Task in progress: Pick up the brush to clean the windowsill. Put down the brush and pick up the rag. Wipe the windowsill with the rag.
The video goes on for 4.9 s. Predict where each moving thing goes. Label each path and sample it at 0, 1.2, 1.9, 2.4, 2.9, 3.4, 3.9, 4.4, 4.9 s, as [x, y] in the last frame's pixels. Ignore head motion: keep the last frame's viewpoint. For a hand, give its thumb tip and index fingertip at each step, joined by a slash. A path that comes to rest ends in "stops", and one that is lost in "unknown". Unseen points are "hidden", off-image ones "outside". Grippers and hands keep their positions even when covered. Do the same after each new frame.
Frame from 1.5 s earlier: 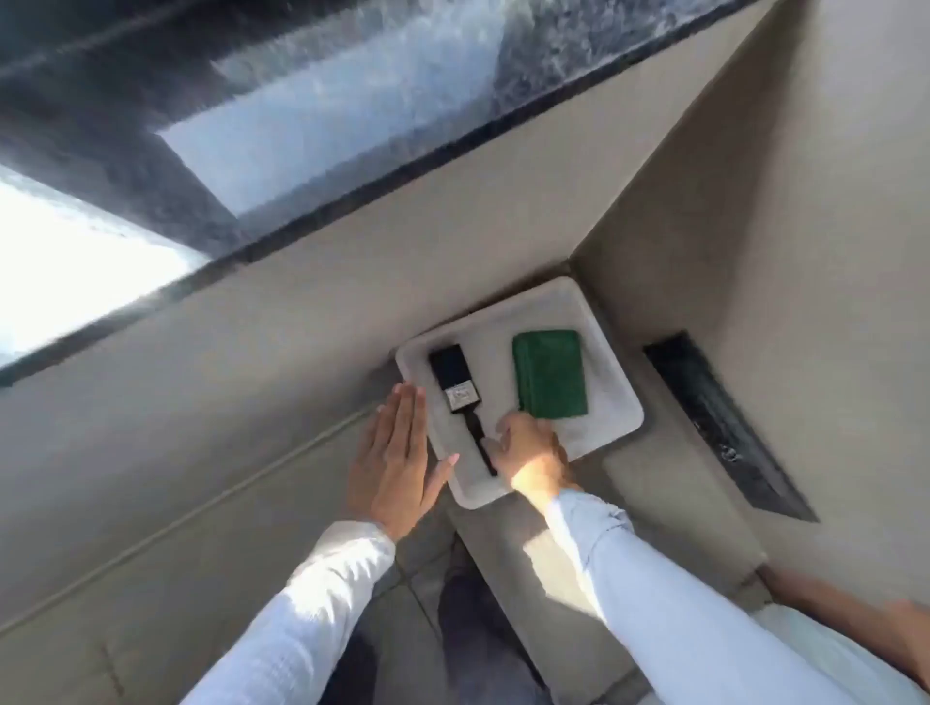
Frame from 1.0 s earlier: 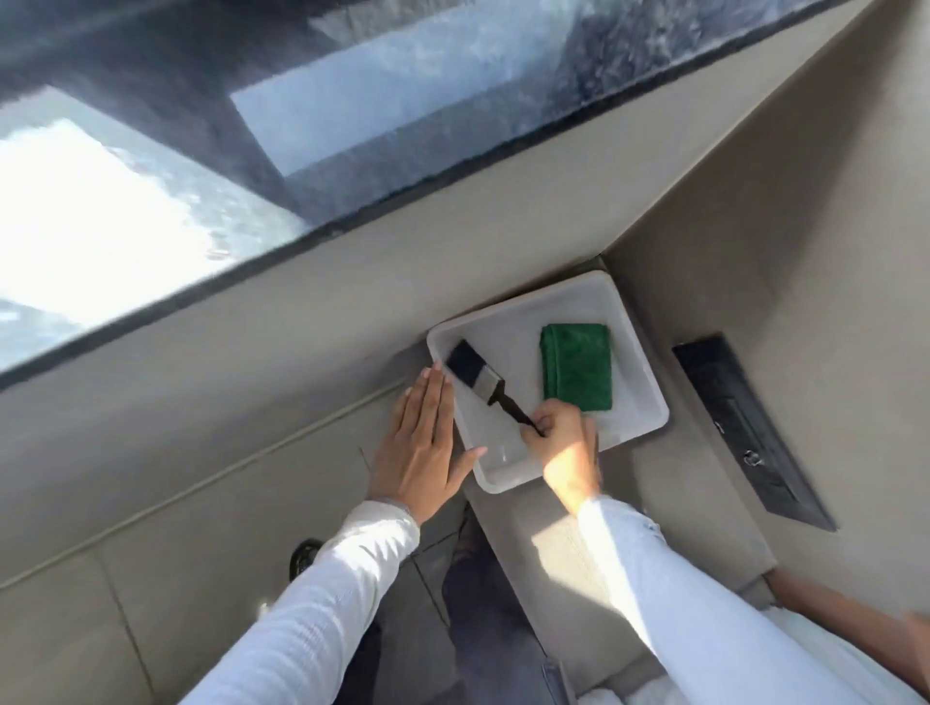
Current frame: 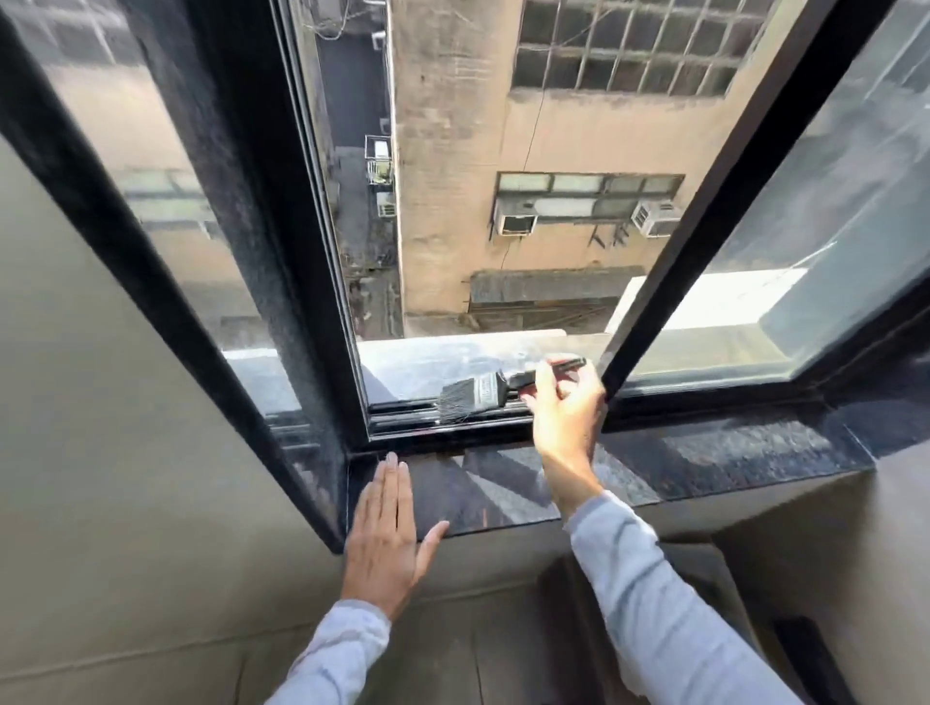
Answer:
black-handled paintbrush: [504, 387] [494, 387] [576, 385] [682, 438] [690, 643] [625, 608] stops
folded green rag: [689, 614] [689, 614] [689, 614] [689, 614] [689, 614] [689, 614] [687, 615] [723, 611] [517, 391]
left hand: [441, 520]/[396, 473] [444, 517]/[394, 472] [442, 517]/[393, 471] [511, 533]/[458, 467] [710, 650]/[702, 671] [629, 611]/[639, 613] [650, 612]/[633, 566] [660, 616]/[639, 536] [445, 520]/[398, 468]
right hand: [544, 364]/[543, 368] [510, 353]/[512, 355] [590, 359]/[590, 355] [754, 454]/[763, 459] [726, 696]/[729, 693] [651, 637]/[657, 634] [689, 627]/[701, 627] [721, 625]/[721, 592] [520, 427]/[519, 368]

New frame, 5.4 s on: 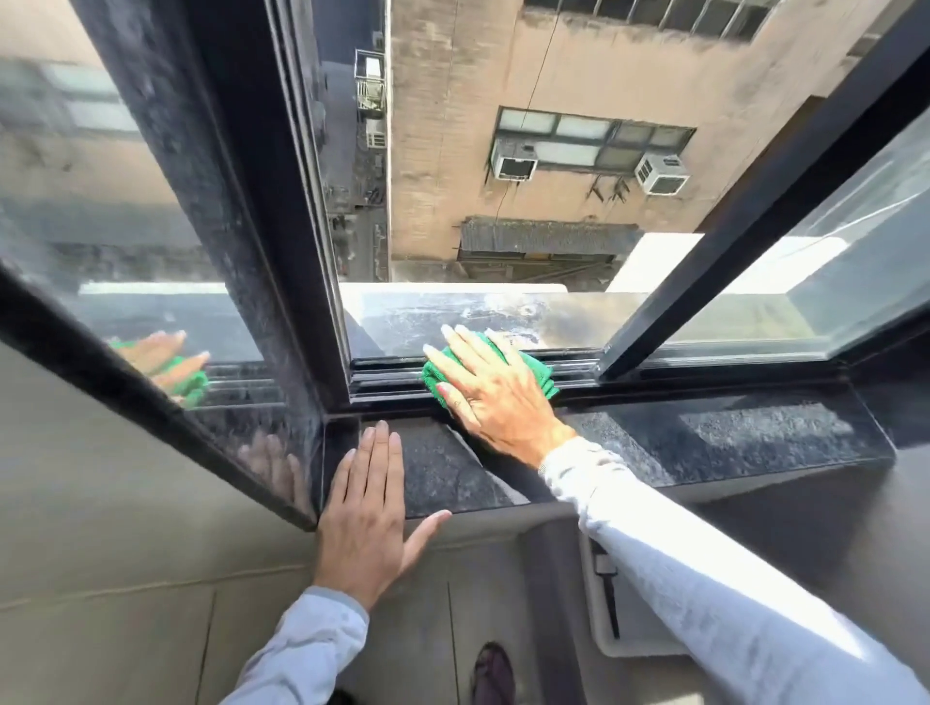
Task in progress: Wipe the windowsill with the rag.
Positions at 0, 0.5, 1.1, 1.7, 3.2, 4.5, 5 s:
folded green rag: [488, 378] [555, 381] [529, 387] [631, 424] [466, 457] [640, 460] [764, 571]
left hand: [439, 505]/[383, 445] [444, 505]/[384, 446] [442, 504]/[384, 442] [443, 510]/[385, 447] [424, 497]/[395, 431] [461, 533]/[396, 432] [737, 546]/[723, 508]
right hand: [444, 383]/[434, 350] [512, 368]/[524, 338] [498, 387]/[493, 357] [650, 432]/[639, 379] [424, 482]/[420, 428] [641, 517]/[623, 442] [813, 581]/[791, 547]

